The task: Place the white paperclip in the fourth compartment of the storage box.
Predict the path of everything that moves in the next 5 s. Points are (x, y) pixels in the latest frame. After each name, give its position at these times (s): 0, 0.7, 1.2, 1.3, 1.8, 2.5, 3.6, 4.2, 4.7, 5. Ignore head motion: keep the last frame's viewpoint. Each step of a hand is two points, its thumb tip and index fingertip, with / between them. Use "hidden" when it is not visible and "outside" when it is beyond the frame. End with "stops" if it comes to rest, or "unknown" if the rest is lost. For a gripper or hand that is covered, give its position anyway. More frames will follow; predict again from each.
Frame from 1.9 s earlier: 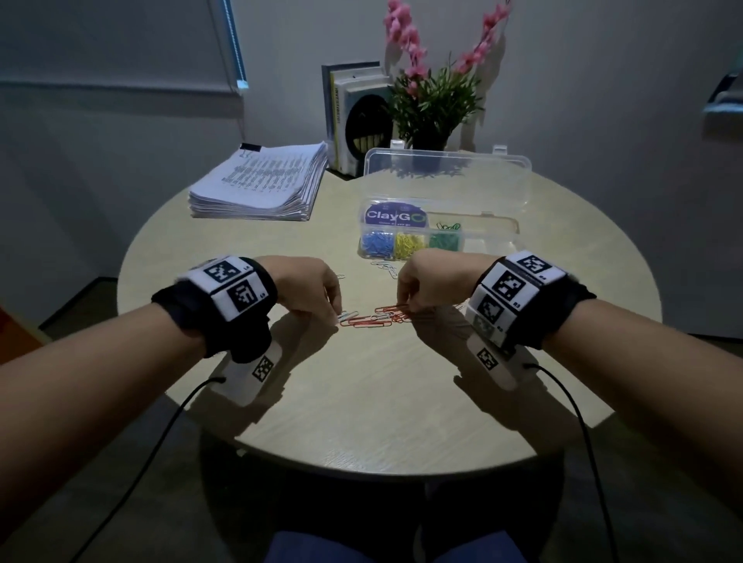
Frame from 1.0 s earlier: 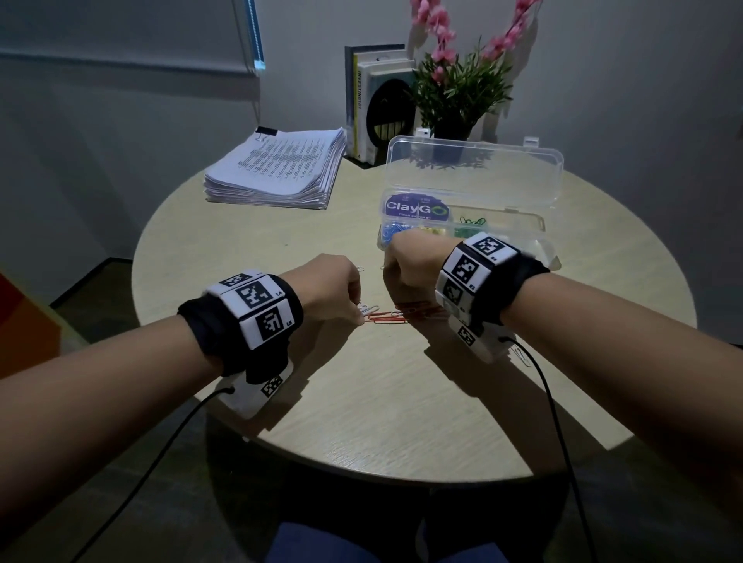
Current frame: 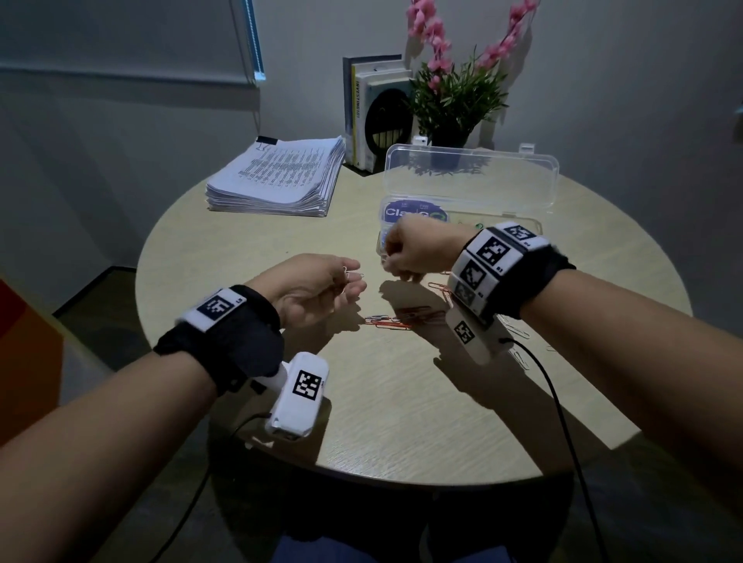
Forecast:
bunch of white paperclips: (351, 275) (313, 285) (320, 300) (321, 301) (324, 303) (355, 312) (411, 320) (432, 328) (436, 326) (448, 319)
left hand: (348, 274)/(360, 265) (300, 262)/(322, 256) (311, 273)/(331, 269) (311, 275)/(332, 269) (315, 277)/(335, 274) (345, 286)/(368, 281) (404, 289)/(428, 291) (418, 302)/(453, 300) (428, 298)/(458, 297) (433, 295)/(470, 293)
right hand: (387, 262)/(392, 270) (357, 274)/(359, 271) (385, 308)/(374, 307) (380, 310)/(374, 308) (376, 296)/(379, 301) (393, 308)/(398, 309) (464, 313)/(465, 313) (491, 324)/(488, 313) (489, 312)/(488, 311) (465, 293)/(459, 294)

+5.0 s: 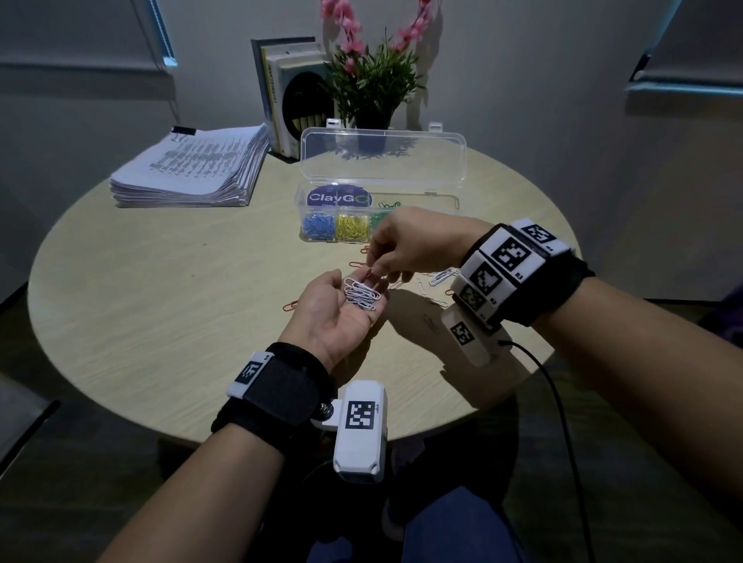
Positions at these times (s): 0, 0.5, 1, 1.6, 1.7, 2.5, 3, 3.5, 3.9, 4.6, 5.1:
white paperclip: hidden (429, 323) (429, 323) (429, 323) (429, 323) (429, 323) (429, 323) (429, 323) (424, 320) (404, 296) (405, 291)
left hand: (346, 272)/(379, 266) (356, 281)/(380, 273) (357, 277)/(382, 270) (361, 272)/(388, 268) (359, 271)/(389, 264) (355, 276)/(385, 269) (353, 275)/(383, 270) (361, 274)/(391, 266) (360, 281)/(387, 269) (352, 277)/(379, 270) (349, 275)/(375, 269)
right hand: (374, 266)/(371, 268) (416, 285)/(416, 281) (438, 279)/(429, 272) (405, 262)/(400, 260) (383, 267)/(379, 268) (428, 293)/(433, 288) (414, 302)/(411, 293) (383, 278)/(388, 273) (425, 319)/(430, 307) (407, 295)/(410, 290) (411, 294)/(411, 286)

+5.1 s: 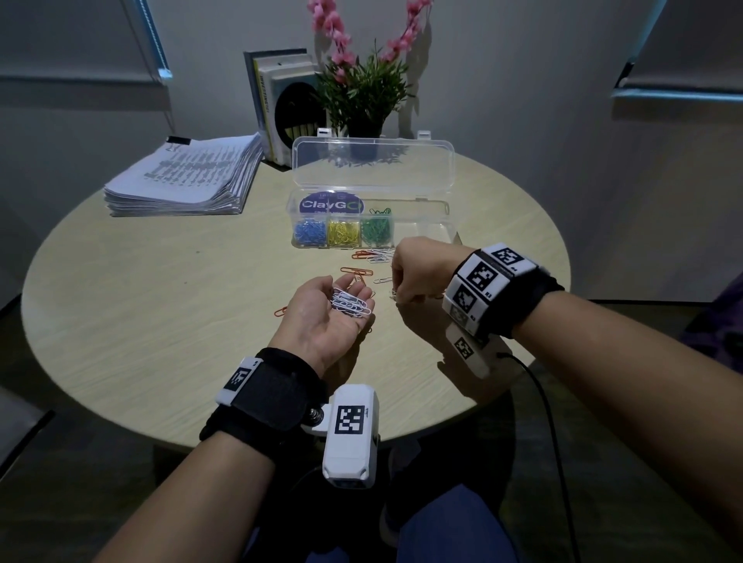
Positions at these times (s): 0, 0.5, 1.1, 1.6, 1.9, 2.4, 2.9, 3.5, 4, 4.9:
bunch of white paperclips: (349, 303) (353, 304) (356, 297) (360, 296) (368, 295) (357, 289) (348, 291) (349, 294) (363, 295) (363, 295)
left hand: (339, 280)/(364, 274) (340, 280)/(368, 273) (346, 282)/(367, 271) (351, 280)/(372, 270) (360, 277)/(383, 265) (344, 274)/(368, 263) (334, 275)/(358, 265) (334, 274)/(362, 267) (353, 282)/(374, 270) (351, 277)/(375, 267)
right hand: (401, 299)/(401, 290) (397, 290)/(399, 291) (420, 283)/(424, 269) (415, 269)/(416, 272) (397, 251)/(396, 257) (400, 288)/(393, 282) (384, 280)/(383, 275) (378, 267)/(376, 270) (422, 249)/(419, 255) (412, 273)/(407, 275)

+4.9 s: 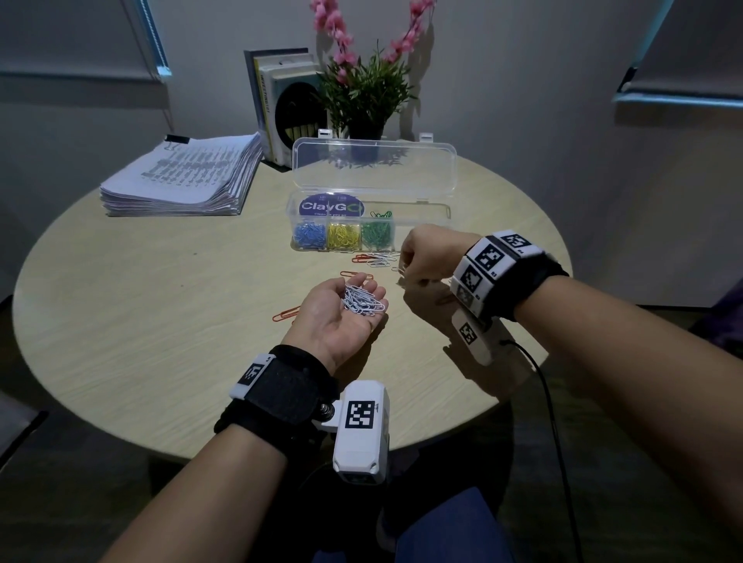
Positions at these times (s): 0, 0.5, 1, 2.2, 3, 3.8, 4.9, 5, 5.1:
bunch of white paperclips: (363, 301) (372, 295) (372, 292) (369, 297) (380, 306) (379, 306) (348, 290) stops
left hand: (351, 282)/(377, 272) (362, 280)/(383, 268) (367, 277)/(387, 264) (362, 279)/(387, 266) (379, 291)/(396, 280) (375, 290)/(395, 280) (338, 273)/(363, 262) stops
right hand: (414, 278)/(409, 280) (397, 255)/(390, 257) (429, 266)/(428, 261) (391, 263)/(390, 266) (451, 282)/(444, 282) (438, 282)/(435, 282) (397, 264)/(389, 266) (392, 272)/(393, 268) (391, 273)/(396, 267)

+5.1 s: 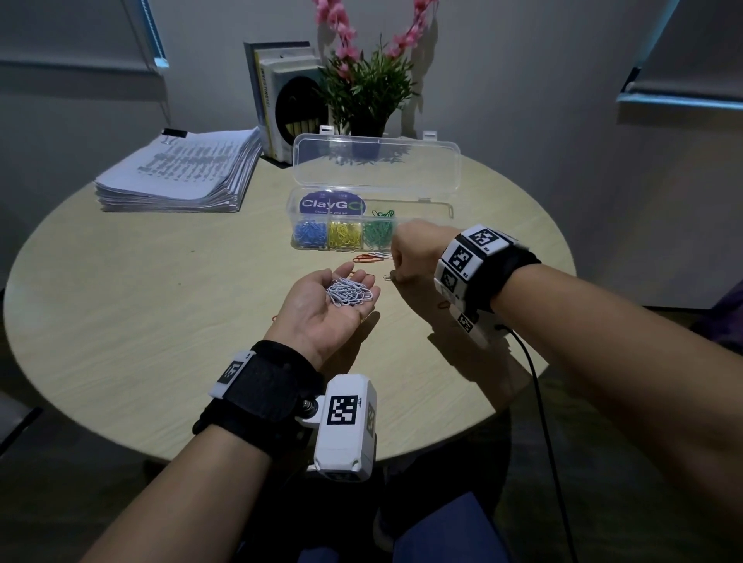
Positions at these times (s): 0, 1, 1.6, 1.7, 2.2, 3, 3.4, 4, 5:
bunch of white paperclips: (348, 293) (379, 303) (372, 300) (368, 298) (353, 293) (349, 295) (344, 280) (337, 277) (341, 281)
red paperclip: (367, 258) (367, 258) (367, 258) (367, 258) (371, 270) stops
left hand: (340, 275)/(364, 263) (375, 286)/(396, 274) (366, 283)/(388, 271) (362, 282)/(383, 268) (346, 274)/(366, 261) (342, 278)/(363, 264) (330, 264)/(353, 251) (324, 261)/(346, 250) (328, 264)/(351, 254)
right hand: (393, 274)/(398, 267) (457, 303)/(449, 297) (429, 291)/(428, 288) (415, 273)/(407, 269) (413, 265)/(398, 264) (393, 263)/(388, 260) (398, 230)/(392, 237) (401, 249)/(398, 254) (405, 260)/(402, 260)

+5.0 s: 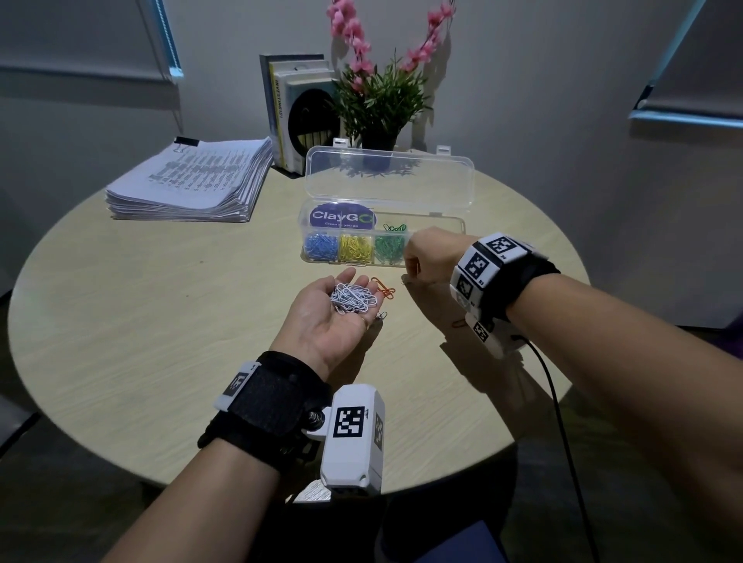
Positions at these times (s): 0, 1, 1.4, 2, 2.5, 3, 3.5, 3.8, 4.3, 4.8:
bunch of white paperclips: (353, 297) (314, 294) (310, 302) (327, 311) (308, 307) (307, 306) (294, 298) (286, 294) (275, 293) (282, 299)
left hand: (340, 279)/(364, 270) (300, 276)/(323, 263) (295, 282)/(319, 269) (314, 285)/(337, 277) (297, 288)/(318, 276) (295, 286)/(317, 274) (281, 278)/(304, 266) (275, 274)/(296, 262) (262, 273)/(284, 260) (266, 278)/(291, 268)
right hand: (417, 276)/(414, 275) (377, 316)/(370, 311) (373, 321)/(375, 319) (331, 260)/(328, 262) (385, 293)/(376, 291) (377, 303)/(383, 301) (362, 267)/(364, 265) (350, 273)/(351, 275) stops

